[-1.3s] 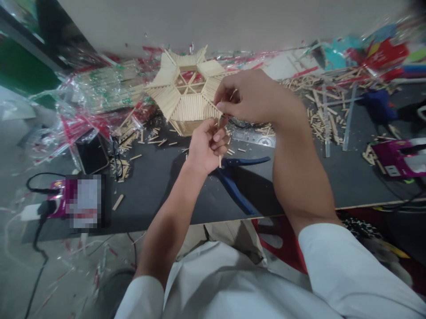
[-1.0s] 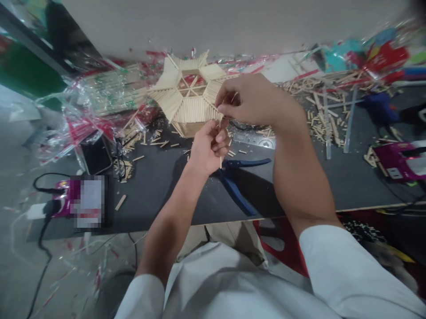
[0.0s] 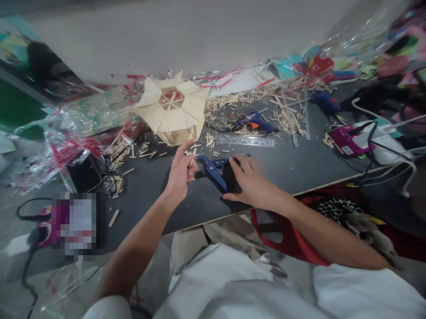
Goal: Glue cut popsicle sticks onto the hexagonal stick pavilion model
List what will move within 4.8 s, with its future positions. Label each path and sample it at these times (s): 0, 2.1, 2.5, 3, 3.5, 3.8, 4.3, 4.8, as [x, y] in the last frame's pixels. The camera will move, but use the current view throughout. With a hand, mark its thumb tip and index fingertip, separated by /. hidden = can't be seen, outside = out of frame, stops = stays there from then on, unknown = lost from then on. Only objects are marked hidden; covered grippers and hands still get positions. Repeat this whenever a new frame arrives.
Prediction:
blue cutting pliers: [218, 175] [209, 166] [212, 191] [217, 198] [222, 193] [239, 174] [230, 175] [230, 174]
blue hot glue gun with orange trigger: [255, 121] [255, 121] [255, 121] [255, 121] [255, 121] [255, 121] [255, 121] [244, 108]
long thin wooden stick: [192, 161] hidden hidden hidden [194, 189] [181, 181] [160, 168] [160, 168]
right hand: [223, 194]/[227, 159] [212, 173]/[224, 185] [215, 195]/[232, 209] [218, 202]/[239, 215] [225, 196]/[242, 202] [242, 183]/[254, 178] [229, 184]/[239, 163] unknown

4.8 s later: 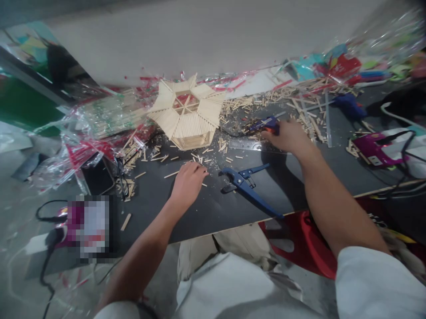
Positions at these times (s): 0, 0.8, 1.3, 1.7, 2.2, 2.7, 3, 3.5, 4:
blue hot glue gun with orange trigger: [265, 114] [242, 85] [242, 85] [240, 84] [238, 83] [240, 81] [251, 72] [255, 117] [261, 123]
short cut wooden stick piece: hidden [202, 163] [203, 164] [203, 164] [205, 164] [206, 165] [209, 167] [213, 174] [211, 175]
left hand: [206, 173]/[206, 172] [202, 165]/[202, 162] [202, 166]/[202, 162] [202, 166]/[202, 162] [203, 166]/[205, 163] [207, 165]/[203, 164] [210, 167]/[204, 168] [216, 175]/[210, 175] [214, 178]/[203, 175]

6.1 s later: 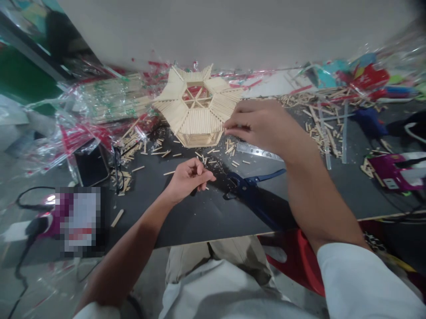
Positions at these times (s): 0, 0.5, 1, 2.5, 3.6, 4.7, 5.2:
short cut wooden stick piece: [223, 129] [225, 129] [225, 129] [225, 129] [258, 138] [262, 140] [243, 144]
left hand: [216, 174]/[198, 175] [217, 176]/[199, 176] [217, 177]/[199, 177] [216, 179]/[201, 178] [220, 181]/[208, 181] [192, 160]/[194, 158] [193, 160]/[194, 157]
right hand: [226, 131]/[224, 133] [228, 132]/[223, 127] [231, 128]/[229, 135] [228, 128]/[229, 139] [258, 134]/[266, 134] [261, 142]/[271, 140] [251, 144]/[249, 148]

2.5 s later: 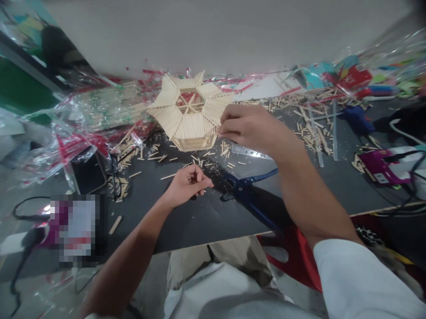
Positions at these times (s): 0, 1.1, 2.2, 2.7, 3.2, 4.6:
short cut wooden stick piece: [218, 132] [250, 140] [254, 142] [237, 146] hidden [205, 166]
left hand: [212, 181]/[197, 180] [216, 183]/[204, 183] [188, 164]/[190, 162] [189, 164]/[191, 160] [190, 164]/[191, 153] [203, 170]/[204, 163]
right hand: [221, 132]/[223, 142] [250, 136]/[257, 135] [253, 143]/[262, 141] [245, 145]/[243, 150] [225, 145]/[222, 144] [203, 166]/[205, 165]

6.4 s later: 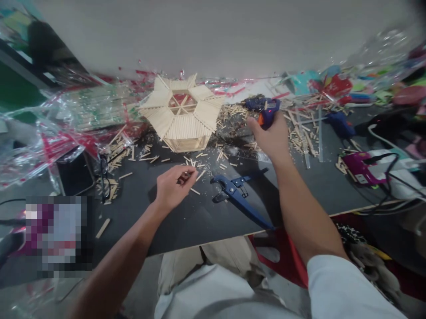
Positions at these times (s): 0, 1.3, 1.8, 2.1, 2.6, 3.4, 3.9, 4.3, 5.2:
blue hot glue gun with orange trigger: [262, 108] [235, 151] [236, 149] [236, 148] [237, 149] [241, 147] [258, 147] stops
short cut wooden stick piece: [200, 175] [200, 175] [200, 174] [201, 173] [200, 173] [201, 174] [201, 176] [194, 188] [211, 134]
left hand: [196, 171]/[195, 173] [199, 174]/[199, 173] [199, 173]/[199, 173] [198, 173]/[198, 173] [198, 173]/[199, 173] [198, 173]/[199, 174] [202, 180]/[196, 178] [198, 192]/[188, 186] [206, 191]/[196, 185]
right hand: [249, 120]/[260, 117] [224, 156]/[233, 161] [227, 155]/[233, 160] [227, 156]/[234, 161] [228, 156]/[233, 161] [232, 154]/[240, 159] [215, 170]/[213, 169] [193, 188]/[192, 193] [213, 133]/[211, 132]

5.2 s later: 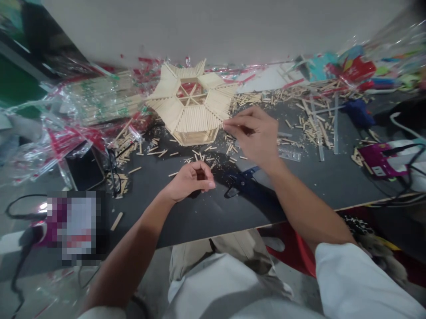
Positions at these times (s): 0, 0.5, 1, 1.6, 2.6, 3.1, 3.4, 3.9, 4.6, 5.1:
hexagonal stick pavilion model: [192, 102] [192, 102] [192, 102] [192, 102] [192, 102] [192, 106] [195, 107] [197, 115] stops
left hand: [219, 186]/[207, 180] [220, 191]/[210, 184] [220, 191]/[210, 184] [220, 186]/[211, 184] [234, 63]/[230, 54] [230, 106]/[206, 69] [231, 112]/[204, 71] [211, 137]/[221, 98] [165, 130]/[165, 139] [172, 117]/[177, 113]
right hand: [225, 126]/[222, 124] [229, 129]/[221, 124] [231, 128]/[221, 129] [231, 131]/[232, 124] [230, 135]/[238, 142] [238, 130]/[247, 136] [235, 134]/[243, 139] [236, 131]/[243, 137] [253, 145]/[280, 135] [263, 146]/[282, 126]

